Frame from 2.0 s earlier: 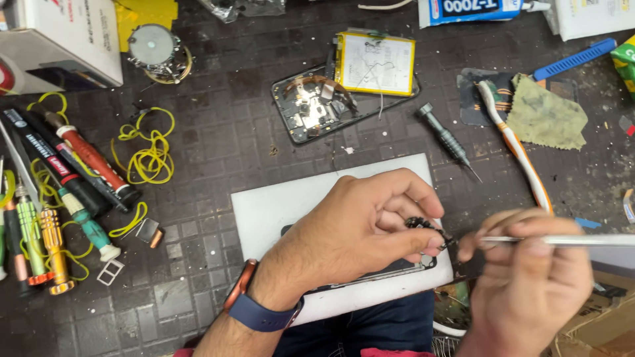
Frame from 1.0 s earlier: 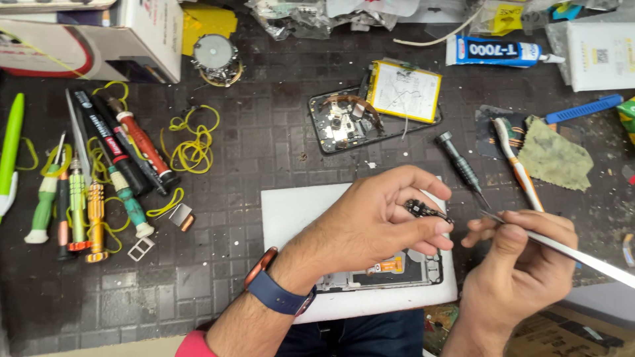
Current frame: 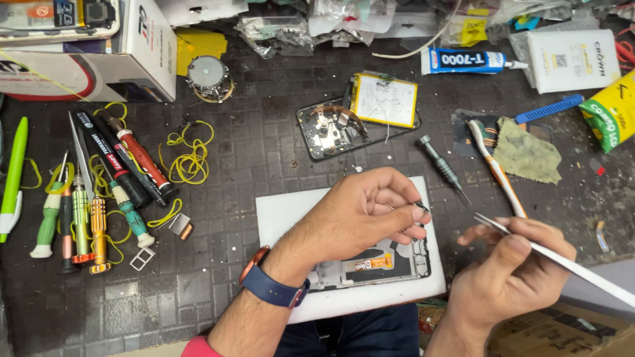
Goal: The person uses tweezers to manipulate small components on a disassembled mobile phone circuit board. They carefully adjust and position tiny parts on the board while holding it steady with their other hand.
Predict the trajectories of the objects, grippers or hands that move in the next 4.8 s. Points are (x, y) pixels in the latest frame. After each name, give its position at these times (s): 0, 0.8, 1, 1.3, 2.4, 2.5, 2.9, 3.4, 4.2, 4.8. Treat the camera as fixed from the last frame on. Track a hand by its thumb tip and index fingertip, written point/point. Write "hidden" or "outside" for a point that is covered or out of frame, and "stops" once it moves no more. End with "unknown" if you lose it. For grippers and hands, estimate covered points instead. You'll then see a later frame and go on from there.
small black circuit board: (420, 208) (421, 215) (424, 212) (425, 215) (426, 217) (427, 218) (426, 220) (424, 219) (426, 218) (426, 212)
long metal tweezers: (558, 259) (546, 265) (529, 257) (517, 261) (505, 270) (515, 271) (518, 267) (516, 263) (519, 262) (526, 262)
left hand: (416, 212)/(418, 203) (409, 212)/(436, 198) (408, 213)/(433, 197) (416, 219)/(433, 202) (418, 222)/(434, 208) (416, 219)/(436, 207) (421, 215)/(428, 185) stops
right hand: (521, 235)/(517, 232) (501, 241)/(515, 236) (482, 238)/(494, 237) (466, 233)/(478, 238) (453, 234)/(476, 236) (459, 234)/(480, 237) (463, 235)/(484, 240) (462, 232)/(477, 237) (463, 230)/(480, 237) (479, 234)/(491, 241)

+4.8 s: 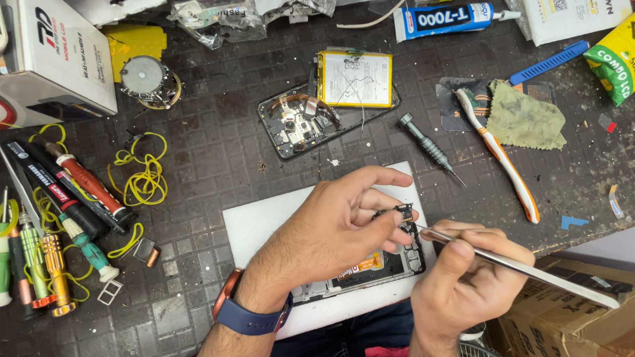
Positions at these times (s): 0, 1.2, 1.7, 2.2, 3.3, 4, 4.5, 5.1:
small black circuit board: (402, 215) (392, 230) (393, 230) (387, 229) (405, 238) (411, 238) (408, 218) (414, 216)
long metal tweezers: (514, 265) (515, 276) (517, 280) (503, 280) (525, 282) (531, 286) (511, 279) (510, 278)
left hand: (393, 218)/(406, 182) (406, 240)/(406, 232) (407, 239)/(406, 229) (397, 236)/(403, 232) (414, 243)/(392, 221) (416, 251)/(407, 238) (416, 237)/(408, 217) (412, 221)/(434, 210)
right hand: (461, 237)/(475, 241) (464, 257)/(473, 249) (455, 256)/(473, 250) (438, 243)/(459, 241) (471, 259)/(462, 247) (491, 270)/(495, 249) (448, 247)/(454, 237) (465, 247)/(477, 237)

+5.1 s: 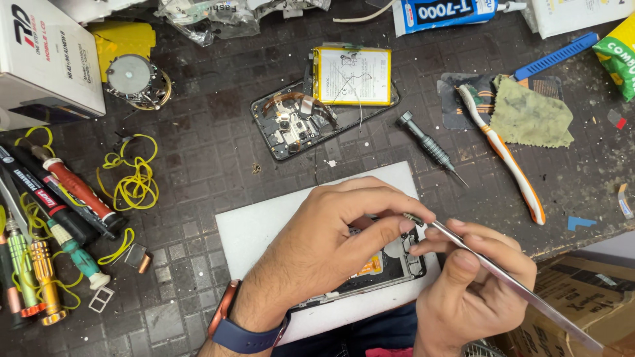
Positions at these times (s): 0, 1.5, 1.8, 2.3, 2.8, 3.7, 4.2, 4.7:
small black circuit board: (411, 218) (419, 224) (411, 223) (403, 221) (401, 220) (414, 217) (411, 207) (421, 233)
long metal tweezers: (511, 282) (520, 280) (515, 277) (505, 279) (499, 287) (526, 282) (539, 292) (473, 262)
left hand: (408, 223)/(431, 212) (408, 229)/(419, 214) (402, 225)/(407, 216) (393, 223)/(398, 214) (391, 221)/(404, 209) (400, 230)/(405, 216) (405, 219)/(402, 204) (414, 234)/(418, 221)
right hand: (464, 250)/(477, 238) (473, 244)/(490, 254) (460, 241)/(482, 251) (444, 236)/(469, 241) (439, 234)/(458, 243) (466, 242)/(487, 247) (481, 255)/(476, 246) (434, 228)/(437, 225)

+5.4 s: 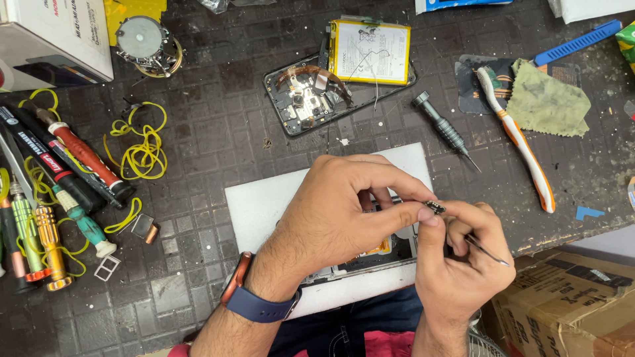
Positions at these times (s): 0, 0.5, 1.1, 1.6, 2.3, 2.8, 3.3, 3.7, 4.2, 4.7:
small black circuit board: (434, 207) (425, 188) (428, 193) (428, 191) (435, 197) (430, 191) stops
long metal tweezers: (476, 245) hidden hidden hidden (534, 263) (510, 253) (502, 247) (505, 251) (511, 256) (518, 258)
left hand: (426, 212)/(427, 196) (419, 200)/(416, 183) (425, 206)/(421, 188) (423, 202)/(417, 185) (424, 215)/(443, 183) (422, 205)/(438, 177) (421, 208)/(437, 177) (425, 209)/(433, 183) (425, 213)/(432, 187) (424, 206)/(430, 182)
right hand: (428, 209)/(442, 212) (506, 267)/(477, 261) (455, 305)/(464, 281) (439, 333)/(469, 303) (533, 266)/(495, 238) (492, 239)/(493, 226) (473, 225)/(483, 222) (479, 226)/(490, 226) (474, 227)/(492, 230) (486, 235)/(494, 233)

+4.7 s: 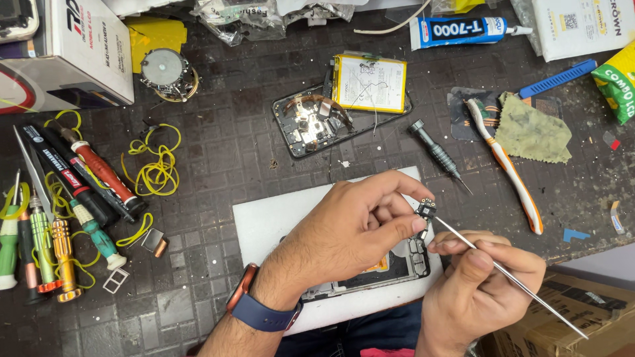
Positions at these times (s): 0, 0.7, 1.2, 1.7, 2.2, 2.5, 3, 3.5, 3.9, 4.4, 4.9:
long metal tweezers: (509, 276) (512, 275) (509, 276) (507, 277) (509, 277) (511, 277) (510, 269) (507, 275) (502, 279) stops
right hand: (479, 253)/(487, 251) (481, 253)/(488, 252) (477, 251)/(482, 251) (469, 251)/(479, 251) (469, 251)/(477, 252) (472, 254)/(480, 252) (474, 249)/(477, 249) (474, 248)/(485, 250) (469, 250)/(484, 251) (458, 247)/(469, 248) (475, 254)/(481, 249)

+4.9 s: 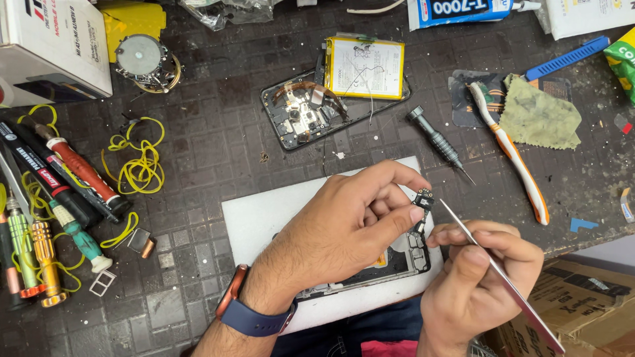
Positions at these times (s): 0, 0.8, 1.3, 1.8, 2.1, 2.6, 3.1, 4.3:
small black circuit board: (423, 202) (425, 207) (426, 209) (425, 213) (425, 215) (426, 220) (429, 216) (426, 211)
long metal tweezers: (502, 275) (512, 266) (514, 269) (515, 269) (514, 283) (499, 290) (520, 293) (531, 287)
left hand: (417, 214)/(422, 192) (418, 220)/(425, 197) (421, 222)/(425, 197) (418, 225)/(427, 201) (418, 225)/(425, 203) (414, 224)/(417, 211) (415, 213)/(425, 202) (416, 208)/(423, 196)
right hand: (476, 248)/(483, 241) (477, 242)/(483, 242) (482, 246)/(485, 244) (476, 245)/(480, 245) (470, 253)/(486, 253) (494, 279)/(508, 279) (493, 279)/(497, 267) (486, 276)/(481, 259)

